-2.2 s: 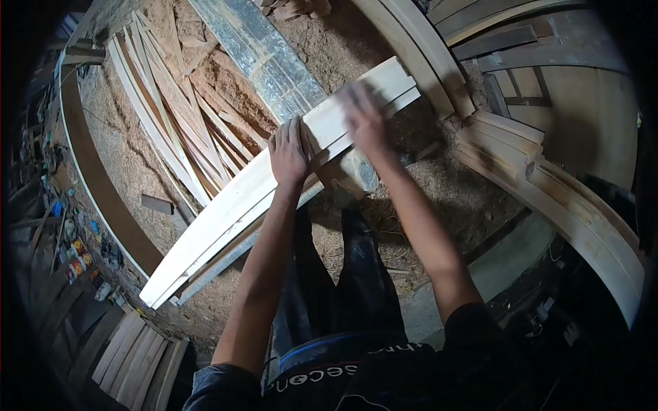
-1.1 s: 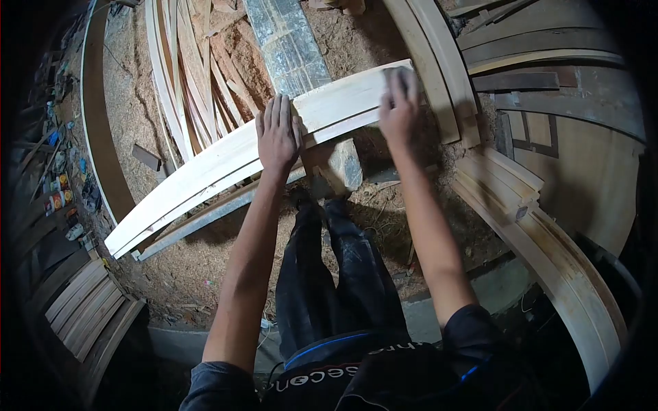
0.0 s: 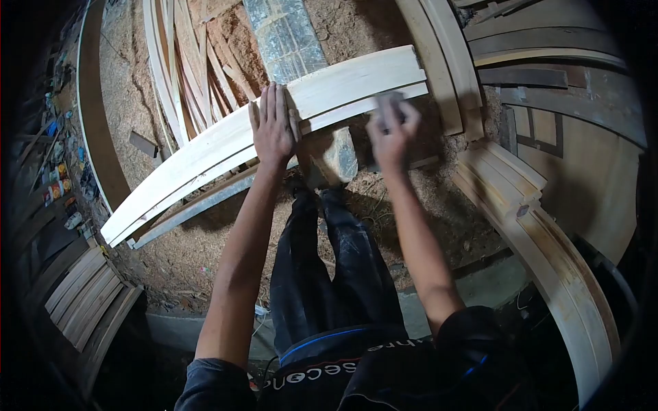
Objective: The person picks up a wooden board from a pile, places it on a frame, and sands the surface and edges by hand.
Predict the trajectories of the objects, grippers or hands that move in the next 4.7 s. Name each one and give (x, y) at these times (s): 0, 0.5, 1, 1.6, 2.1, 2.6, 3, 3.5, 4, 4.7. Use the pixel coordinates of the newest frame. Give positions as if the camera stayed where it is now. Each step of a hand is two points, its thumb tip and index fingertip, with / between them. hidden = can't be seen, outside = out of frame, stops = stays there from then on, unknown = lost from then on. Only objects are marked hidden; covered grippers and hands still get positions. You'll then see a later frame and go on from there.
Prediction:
gray sanding pad: (389, 106) (381, 110) (367, 114) (378, 111) (412, 103) (421, 101) (373, 116) (342, 124) (319, 133) (348, 76)
left hand: (290, 111)/(277, 86) (291, 110)/(277, 85) (290, 110)/(279, 84) (291, 114)/(277, 86) (288, 117)/(278, 85) (290, 118)/(278, 85) (291, 117)/(276, 86) (260, 129)/(255, 103) (256, 136)/(250, 109) (230, 153)/(215, 130)
right hand: (379, 116)/(383, 95) (368, 119)/(374, 97) (355, 123)/(359, 102) (366, 121)/(370, 100) (398, 108)/(413, 91) (406, 107)/(421, 88) (361, 128)/(368, 105) (335, 138)/(334, 117) (315, 146)/(313, 122) (335, 82)/(343, 57)

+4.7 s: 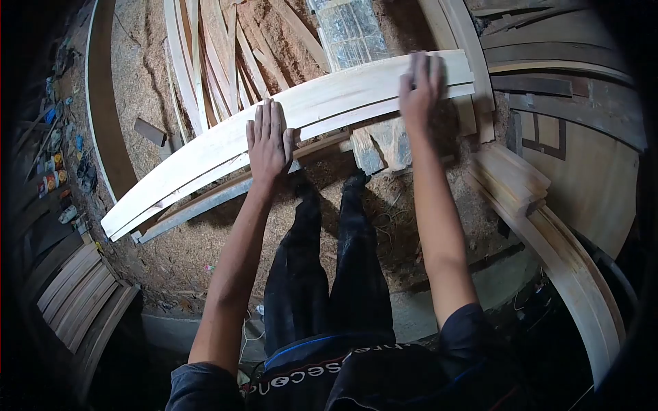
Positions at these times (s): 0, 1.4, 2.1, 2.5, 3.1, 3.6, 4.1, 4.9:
gray sanding pad: (423, 68) (351, 85) (408, 80) (352, 90) (342, 83) (279, 108) (290, 144) (263, 158)
left hand: (288, 129)/(273, 102) (289, 129)/(275, 103) (280, 146)/(259, 117) (269, 166)/(238, 125) (237, 161)/(209, 133) (231, 162)/(202, 139) (232, 160)/(202, 138) (232, 166)/(205, 140)
right hand: (408, 71)/(421, 50) (339, 99)/(337, 79) (388, 81)/(402, 62) (341, 101)/(340, 79) (330, 89)/(335, 63) (271, 120)/(264, 103) (279, 159)/(269, 143) (255, 168)/(250, 150)

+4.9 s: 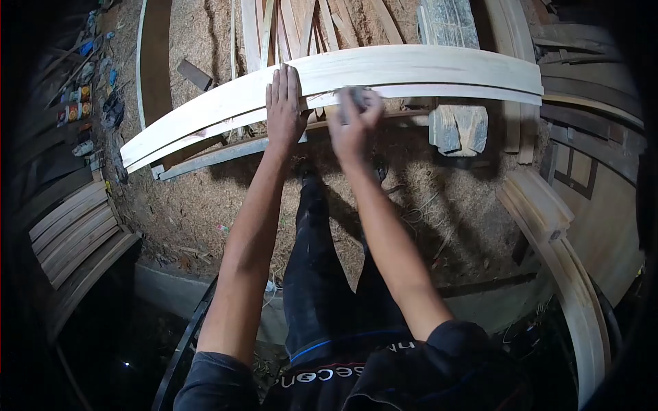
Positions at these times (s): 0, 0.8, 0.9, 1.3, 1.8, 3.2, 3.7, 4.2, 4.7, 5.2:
gray sanding pad: (354, 101) (356, 104) (383, 100) (333, 110) (373, 104) (493, 101) (517, 108) (538, 100) (530, 93) (527, 81)
left hand: (306, 105)/(291, 66) (281, 119)/(270, 82) (283, 121)/(271, 83) (281, 120)/(271, 83) (321, 116)/(307, 76) (425, 103)/(424, 59) (467, 108)/(474, 67) unknown
right hand: (339, 110)/(344, 87) (343, 112)/(344, 90) (368, 106)/(379, 87) (324, 121)/(318, 105) (365, 112)/(364, 95) (480, 103)/(491, 91) (507, 108)/(517, 96) (532, 98)/(539, 87) (537, 89)/(545, 84) (534, 77)/(534, 72)

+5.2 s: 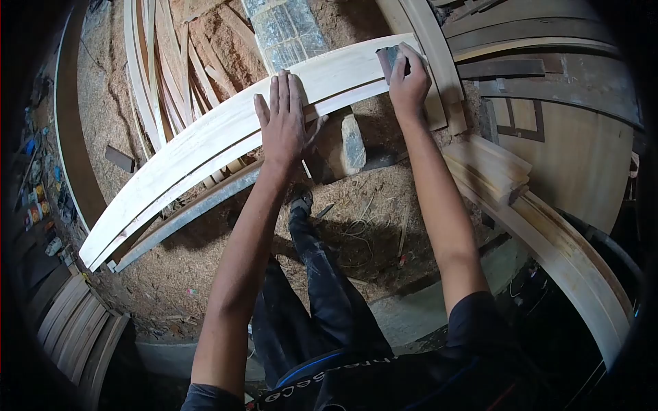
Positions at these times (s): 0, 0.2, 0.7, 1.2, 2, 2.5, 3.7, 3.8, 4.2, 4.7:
gray sanding pad: (391, 62) (392, 62) (343, 48) (340, 42) (170, 157) (146, 159) (188, 162) (166, 165) (151, 165) (130, 174)
left hand: (323, 116)/(289, 76) (329, 113)/(292, 73) (299, 127)/(264, 85) (257, 149)/(211, 113) (194, 189)/(153, 162) (174, 203)/(134, 177) (157, 219)/(123, 198) (154, 220)/(121, 199) unknown
right hand: (398, 52)/(399, 45) (380, 60)/(397, 45) (329, 60)/(330, 41) (323, 44)/(328, 35) (173, 171)/(162, 152) (141, 161)/(143, 156) (182, 166)/(179, 146) (163, 176)/(158, 156) (149, 174)/(142, 155) (130, 184)/(124, 169)

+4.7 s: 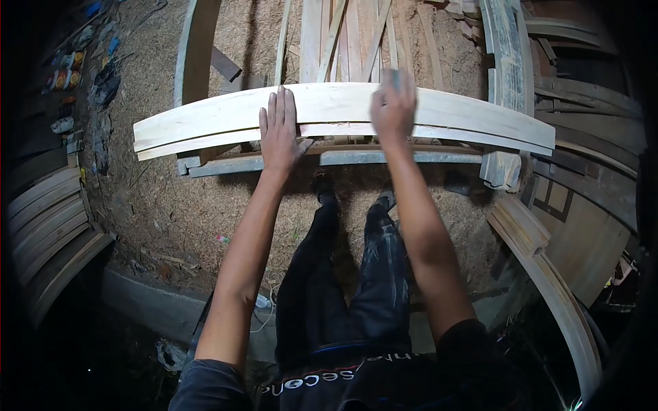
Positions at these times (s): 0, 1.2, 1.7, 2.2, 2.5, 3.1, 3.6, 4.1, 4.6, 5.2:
gray sanding pad: (394, 81) (341, 75) (331, 94) (316, 93) (327, 95) (308, 90) (307, 95) (277, 94) (272, 91) (244, 100)
left hand: (310, 138)/(286, 90) (313, 138)/(286, 89) (286, 135)/(268, 87) unknown
right hand: (382, 89)/(386, 70) (331, 89)/(333, 67) (314, 106)/(322, 82) (301, 104)/(311, 79) (311, 107)/(320, 82) (295, 101)/(304, 78) (295, 105)/(303, 82) (265, 108)/(266, 85) (262, 105)/(265, 80) (230, 112)/(235, 90)

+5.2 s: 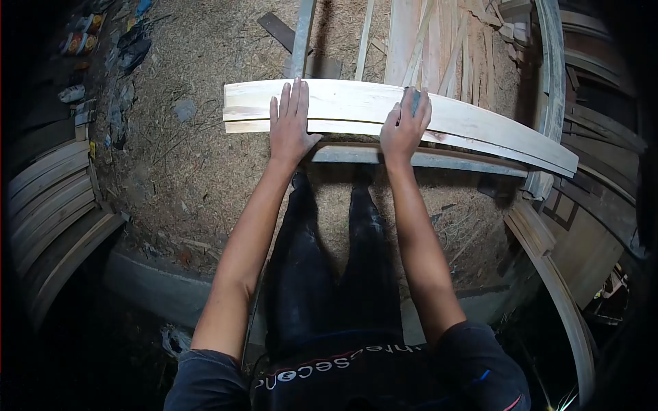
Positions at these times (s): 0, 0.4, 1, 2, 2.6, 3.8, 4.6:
gray sanding pad: (414, 101) (344, 96) (334, 91) (267, 78) (248, 67) (227, 74) (241, 73)
left hand: (319, 136)/(302, 83) (298, 134)/(276, 84) (262, 133)/(235, 90) (257, 131)/(220, 89) (257, 131)/(220, 88) (269, 122)/(216, 88) (271, 125)/(219, 90)
right hand: (393, 107)/(405, 87) (333, 108)/(334, 86) (320, 101)/(325, 78) (258, 87)/(255, 75) (251, 85)/(242, 77) (229, 89)/(215, 82) (241, 89)/(231, 82)

